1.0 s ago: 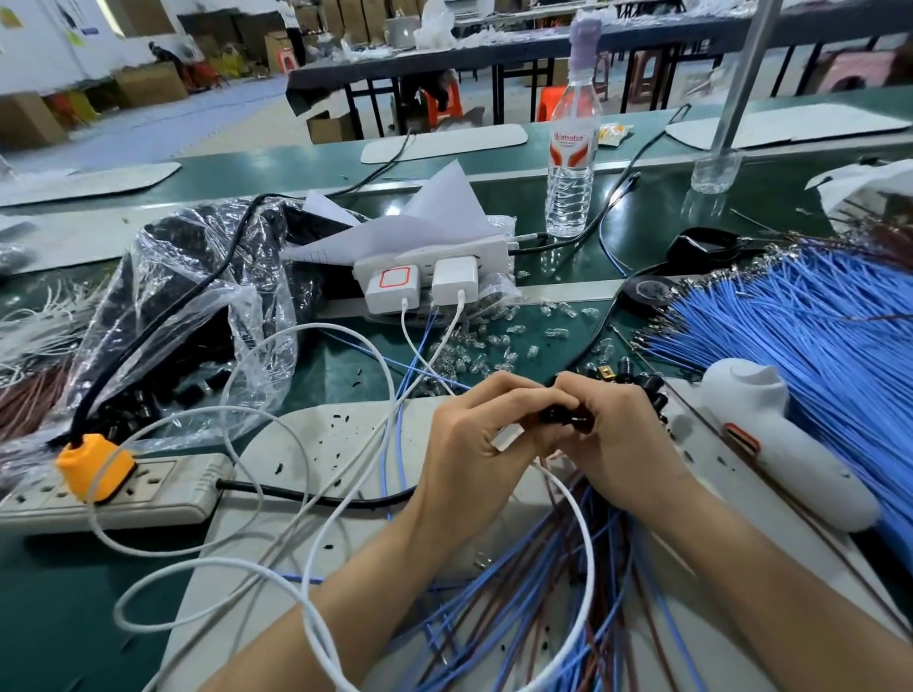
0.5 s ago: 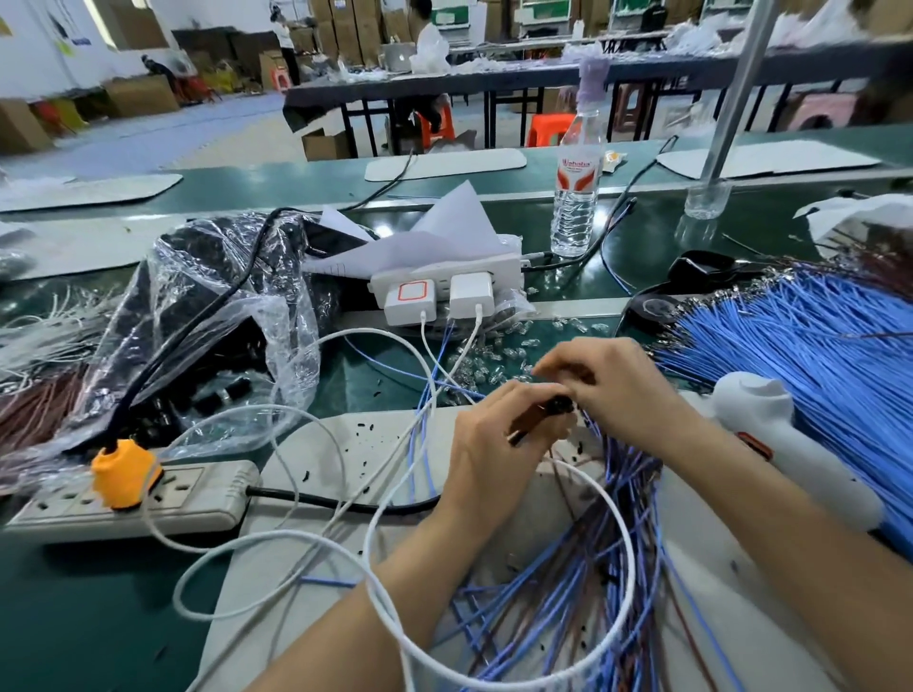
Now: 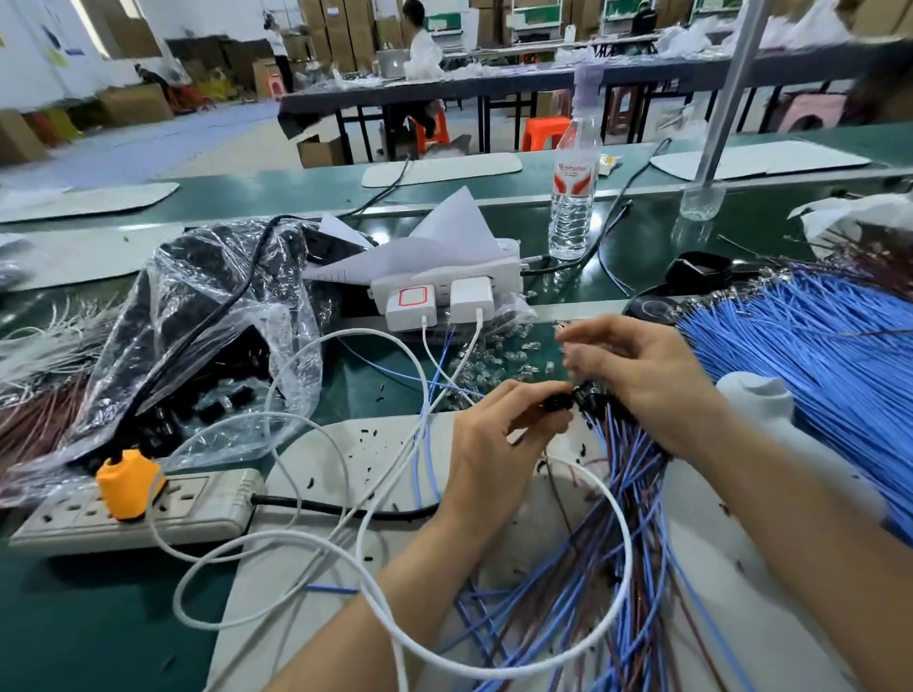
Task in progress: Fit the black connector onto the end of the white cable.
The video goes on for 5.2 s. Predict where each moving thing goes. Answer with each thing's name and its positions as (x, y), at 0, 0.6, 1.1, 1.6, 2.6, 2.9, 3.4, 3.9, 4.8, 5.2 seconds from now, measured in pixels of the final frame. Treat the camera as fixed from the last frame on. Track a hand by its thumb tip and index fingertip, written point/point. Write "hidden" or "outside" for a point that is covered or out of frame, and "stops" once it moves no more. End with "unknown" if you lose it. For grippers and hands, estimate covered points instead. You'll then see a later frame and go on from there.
black connector with thin wires: (558, 402) (562, 416) (575, 419) (582, 429) (566, 415) (559, 406) (566, 413) (580, 427) (586, 443) (587, 446)
small metal and black connector insert: hidden (581, 400) (592, 419) (596, 425) (589, 397) (593, 392) hidden hidden hidden hidden
left hand: (560, 415)/(563, 379) (574, 424)/(572, 397) (585, 423)/(581, 413) (595, 438)/(590, 425) (570, 420)/(571, 412) (551, 417)/(574, 394) (563, 420)/(576, 399) (582, 430)/(589, 428) (580, 443)/(590, 453) (585, 437)/(585, 459)
right hand: (557, 357)/(555, 339) (577, 406)/(581, 391) (588, 414)/(587, 404) (596, 424)/(596, 417) (596, 403)/(594, 385) (602, 398)/(599, 378) (590, 412)/(580, 400) (594, 426)/(591, 420) (594, 440)/(586, 439) (597, 439)/(587, 441)

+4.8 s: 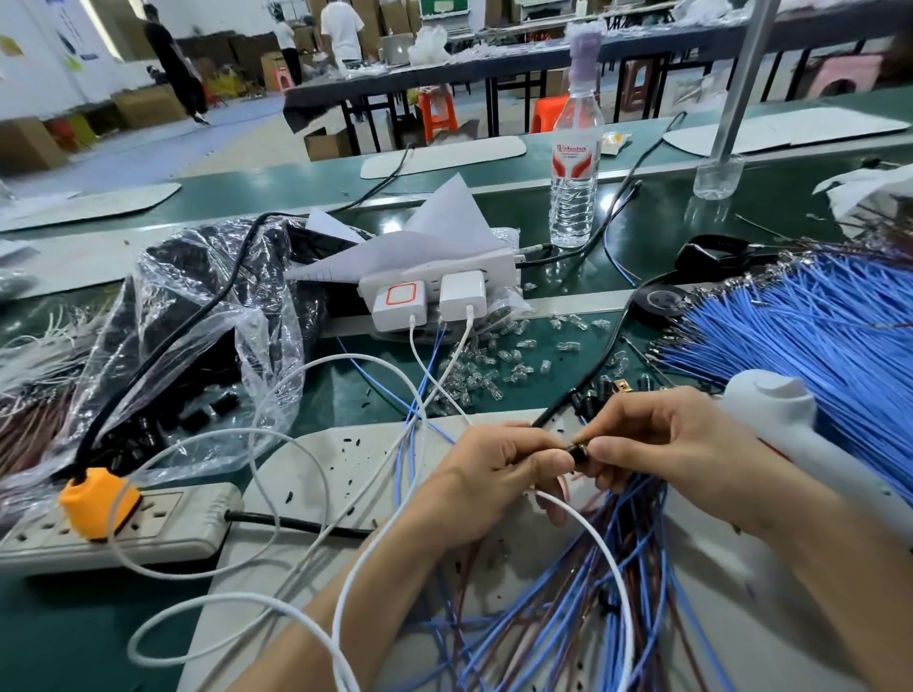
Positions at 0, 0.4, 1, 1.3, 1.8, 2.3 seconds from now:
black connector with thin wires: (576, 455) (577, 459) (555, 414) (549, 412) (561, 428) (572, 453)
small metal and black connector insert: hidden hidden (584, 394) (569, 409) hidden hidden
left hand: (570, 454)/(581, 466) (575, 449)/(577, 471) (549, 420)/(570, 399) (548, 418)/(572, 391) (561, 435)/(579, 412) (567, 459)/(575, 465)
right hand: (584, 452)/(576, 450) (586, 453)/(577, 453) (601, 396)/(591, 383) (586, 407)/(574, 398) (578, 427)/(570, 419) (577, 451)/(573, 451)

